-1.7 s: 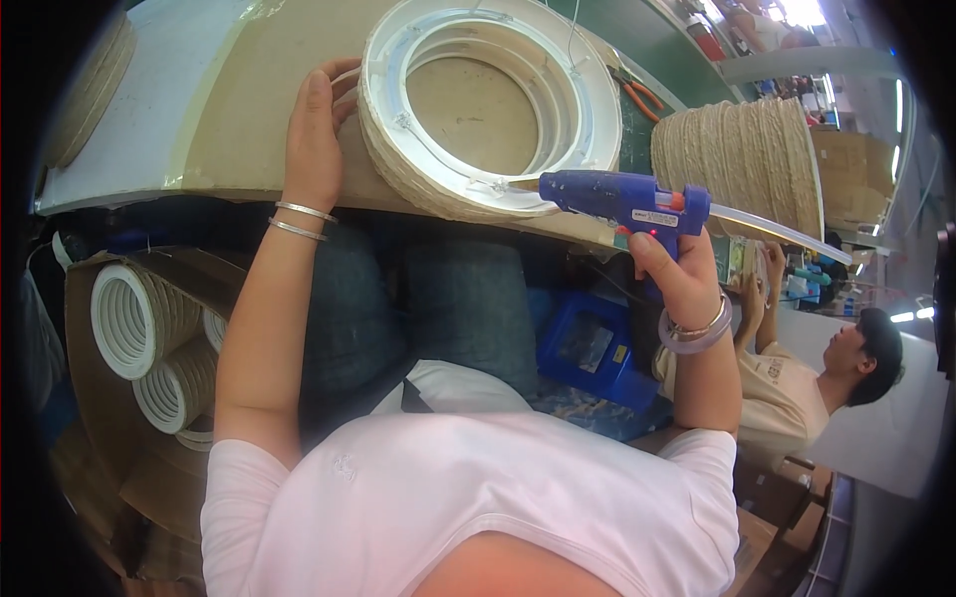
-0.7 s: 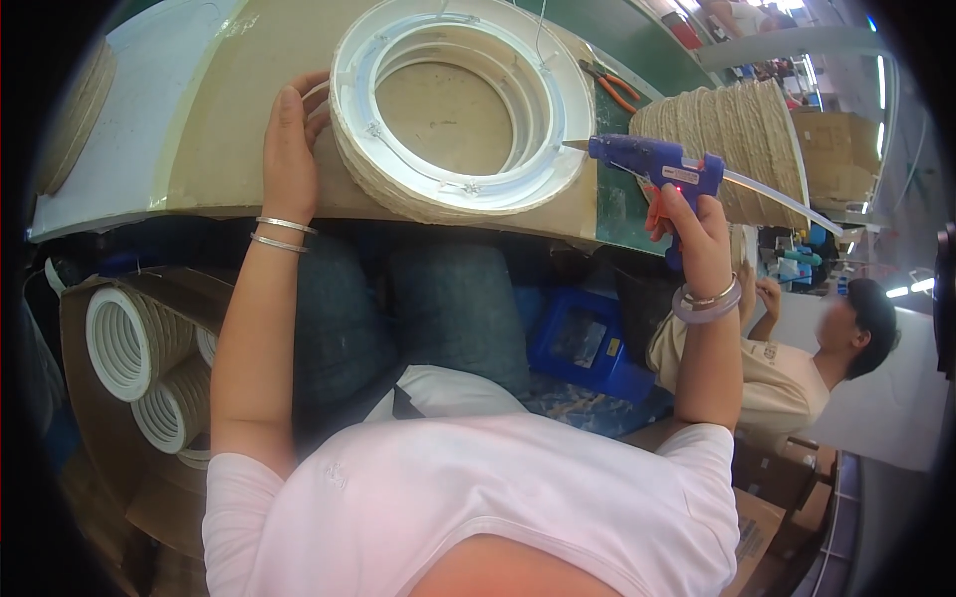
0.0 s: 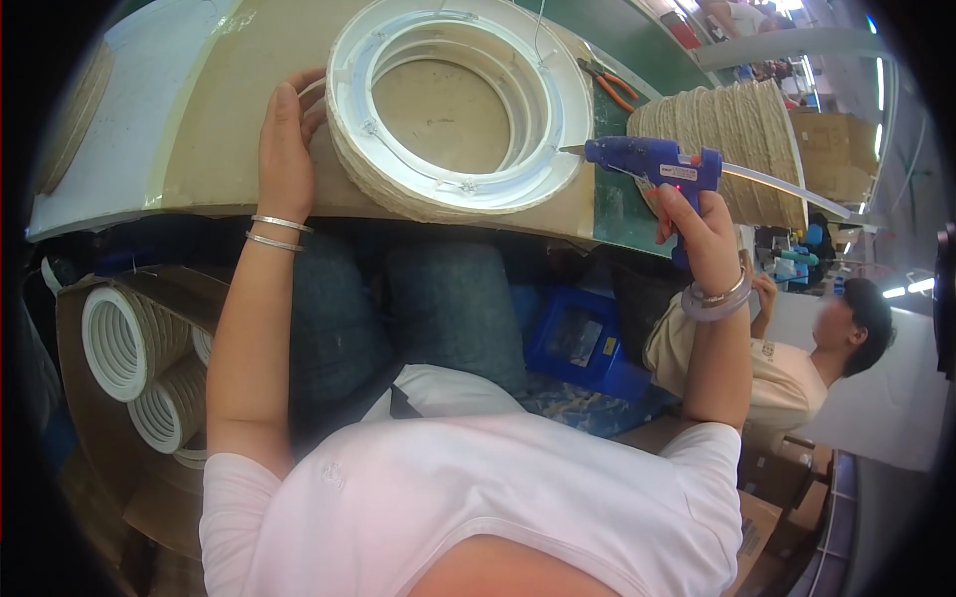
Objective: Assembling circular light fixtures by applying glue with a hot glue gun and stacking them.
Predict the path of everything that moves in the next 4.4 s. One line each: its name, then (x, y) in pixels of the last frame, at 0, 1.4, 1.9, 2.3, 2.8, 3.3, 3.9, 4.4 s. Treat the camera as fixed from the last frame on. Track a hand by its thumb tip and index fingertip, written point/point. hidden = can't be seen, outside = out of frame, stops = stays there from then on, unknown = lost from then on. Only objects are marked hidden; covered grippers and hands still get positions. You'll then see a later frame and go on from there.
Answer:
blue hot glue gun: (662, 166) (681, 227) (659, 200) (651, 194) (644, 198) (623, 177) (614, 164) (612, 166)
left hand: (281, 85)/(320, 69) (375, 193)/(343, 99) (352, 162)/(367, 140) (365, 184)/(355, 158) (313, 168)/(328, 169) (279, 159)/(306, 172) (194, 341)/(266, 332) (227, 208)/(248, 178)
right hand: (664, 189)/(654, 193) (687, 237)/(651, 232) (666, 215)/(632, 211) (661, 211)/(629, 207) (644, 214)/(620, 208) (622, 190)/(597, 189) (613, 180)/(587, 181) (613, 181)/(591, 181)

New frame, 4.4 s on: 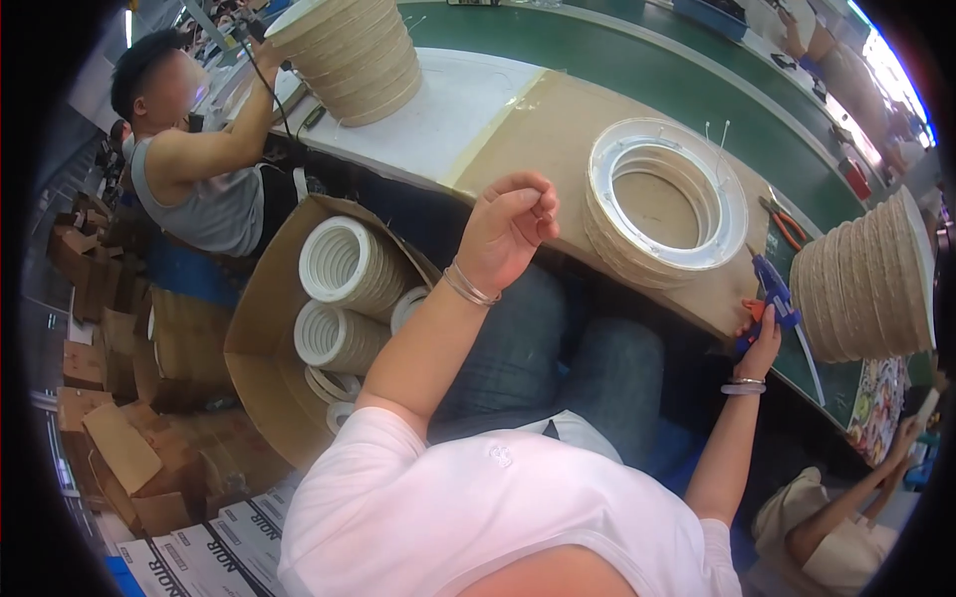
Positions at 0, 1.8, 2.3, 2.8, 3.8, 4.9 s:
blue hot glue gun: (772, 291) (776, 292) (777, 294) (774, 290) (768, 291) (700, 201)
white ring light fixture with twine rim: (666, 199) (666, 199) (666, 199) (666, 199) (552, 92) (537, 130)
right hand: (770, 304)/(754, 303) (774, 302)/(762, 297) (774, 306)/(761, 300) (773, 303)/(758, 298) (765, 304)/(748, 302) (697, 218)/(686, 239)

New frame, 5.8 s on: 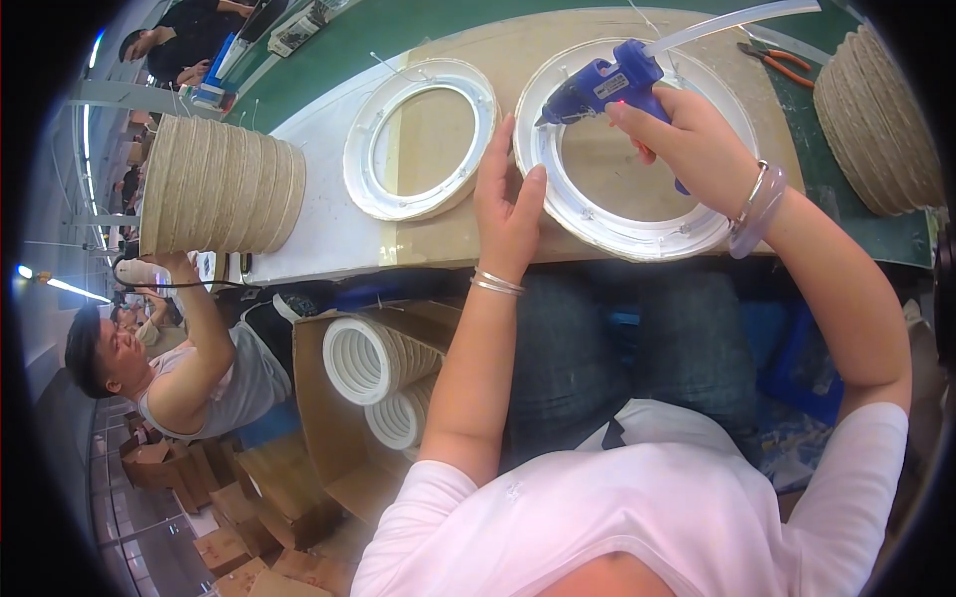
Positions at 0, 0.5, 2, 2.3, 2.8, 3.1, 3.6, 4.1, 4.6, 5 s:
blue hot glue gun: (608, 88) (609, 89) (663, 46) (663, 46) (671, 52) (686, 67) (680, 171) (683, 169) (684, 167) (758, 170)
right hand: (614, 110)/(627, 130) (613, 118)/(631, 133) (660, 65)/(681, 98) (661, 69)/(677, 93) (670, 80)/(686, 96) (696, 97)/(694, 117) (695, 197)/(688, 207) (694, 202)/(694, 208) (696, 200)/(698, 203) (767, 210)/(753, 203)

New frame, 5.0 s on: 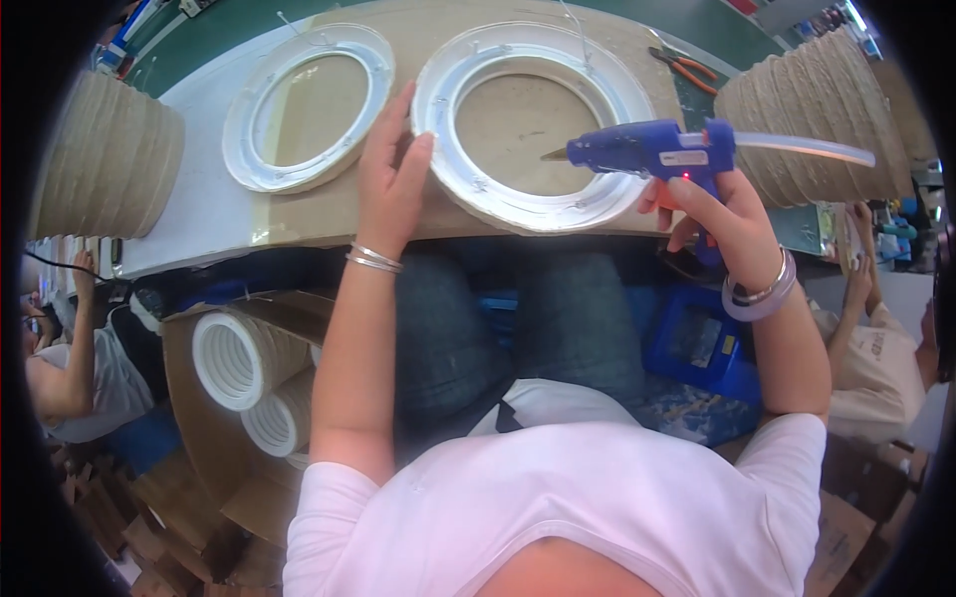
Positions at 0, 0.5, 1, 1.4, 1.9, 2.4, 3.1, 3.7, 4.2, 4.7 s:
blue hot glue gun: (665, 152) (697, 205) (694, 202) (693, 202) (698, 195) (690, 196) (744, 157) (724, 143) (728, 143) (717, 90)
right hand: (673, 187)/(654, 182) (702, 233)/(688, 231) (701, 230)/(688, 231) (698, 234)/(691, 231) (704, 229)/(695, 218) (696, 231)/(689, 220) (752, 176)/(730, 182) (726, 163)/(726, 189) (730, 165)/(732, 186) (717, 107)/(704, 121)

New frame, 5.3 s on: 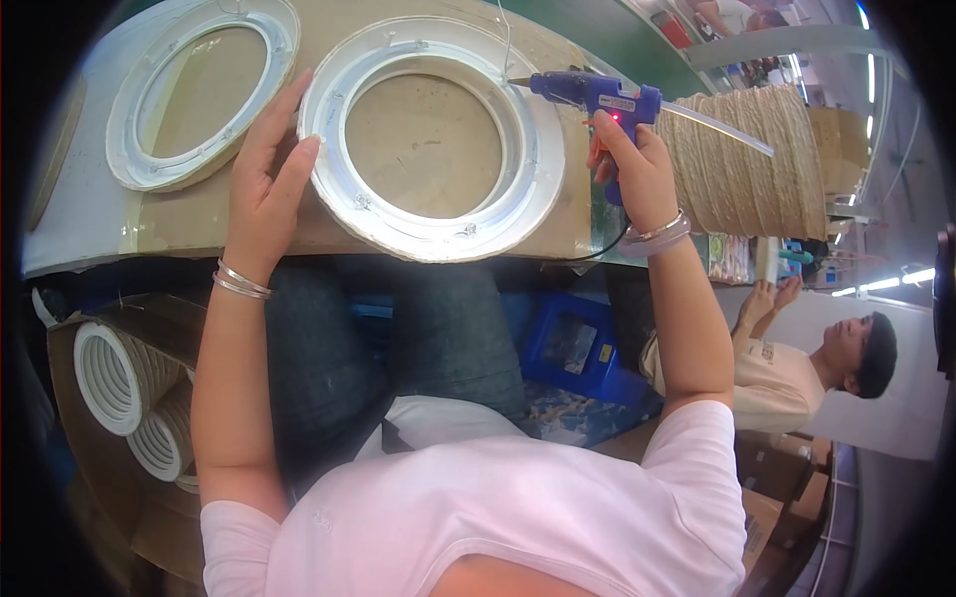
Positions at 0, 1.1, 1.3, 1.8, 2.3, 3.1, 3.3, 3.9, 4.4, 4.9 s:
blue hot glue gun: (605, 99) (609, 95) (606, 97) (603, 100) (605, 104) (629, 196) (609, 221) (637, 215) (628, 191) (620, 187)
white ring light fixture with twine rim: (430, 137) (430, 137) (430, 137) (430, 137) (430, 137) (430, 137) (430, 137) (430, 137) (429, 128) (307, 40)
left hand: (310, 139)/(309, 79) (307, 138)/(307, 80) (308, 138)/(308, 79) (309, 136)/(308, 78) (307, 138)/(307, 80) (301, 127)/(306, 71) (302, 128)/(306, 69) (299, 134)/(299, 76) (299, 114)/(308, 87) (156, 112)/(173, 92)
right hand: (604, 114)/(588, 133) (600, 115)/(603, 143) (598, 116)/(601, 144) (597, 122)/(588, 134) (601, 125)/(587, 136) (648, 221)/(608, 226) (618, 248)/(593, 241) (652, 242)/(615, 247) (640, 205)/(614, 193) (621, 200)/(598, 191)

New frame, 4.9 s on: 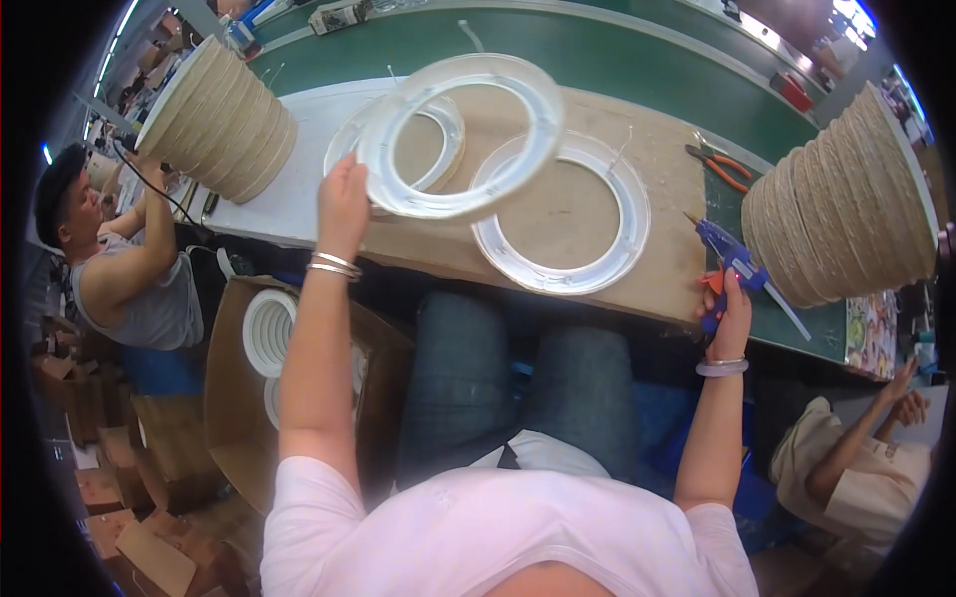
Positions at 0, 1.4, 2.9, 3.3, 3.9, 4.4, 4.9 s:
blue hot glue gun: (732, 258) (729, 260) (564, 175) (569, 175) (570, 172) (572, 176) (596, 236)
white ring light fixture with twine rim: (460, 136) (391, 133) (388, 151) stops
left hand: (361, 165)/(373, 156) (318, 167)/(323, 158) (481, 203)/(478, 191) (483, 206)/(480, 188) (483, 203)/(480, 182) stops
right hand: (731, 270)/(715, 265) (728, 270)/(714, 270) (559, 198)/(564, 215) (565, 195)/(567, 212) (566, 191)/(575, 214) (572, 196)/(579, 219) (598, 255)/(592, 270)

